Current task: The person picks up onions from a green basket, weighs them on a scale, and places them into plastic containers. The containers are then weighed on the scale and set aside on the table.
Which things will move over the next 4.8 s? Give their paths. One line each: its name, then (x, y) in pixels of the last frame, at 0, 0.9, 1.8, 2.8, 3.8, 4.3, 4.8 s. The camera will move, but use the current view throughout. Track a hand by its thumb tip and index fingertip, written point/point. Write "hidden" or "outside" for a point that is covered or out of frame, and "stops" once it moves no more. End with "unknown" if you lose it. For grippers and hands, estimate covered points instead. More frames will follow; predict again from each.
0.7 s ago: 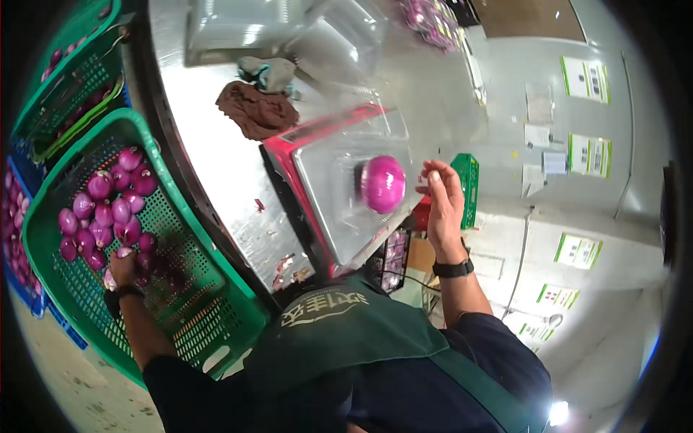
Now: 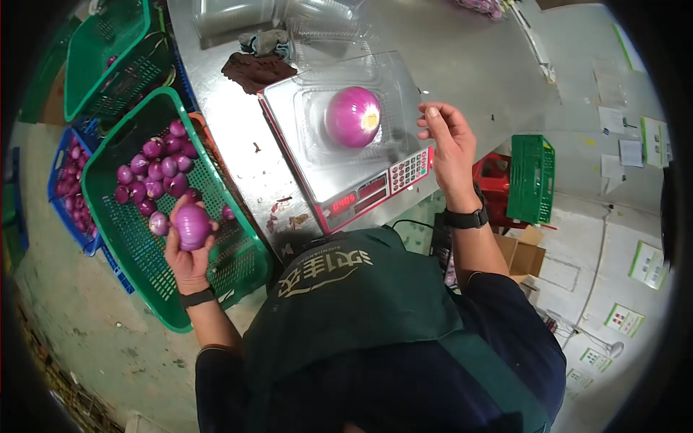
large purple onion: (353, 117) (353, 117) (353, 117) (357, 113) (341, 126) (347, 124) (347, 124)
split purple onion: (192, 226) (363, 204) (372, 207) (447, 125) (379, 111) stops
clear plastic clamshell container: (344, 117) (344, 117) (344, 117) (344, 117) (344, 117) (365, 120) (366, 126)
left hand: (168, 225)/(184, 197) (408, 231)/(390, 185) (402, 206)/(401, 204) (383, 140)/(367, 91) (367, 155)/(323, 112) (348, 175)/(337, 169) (360, 155)/(353, 154)
right hand: (431, 111)/(424, 105) (400, 241)/(411, 184) (402, 241)/(405, 180) (493, 139)/(460, 113) (414, 109)/(425, 80) (436, 141)/(435, 96) (435, 142)/(434, 135)

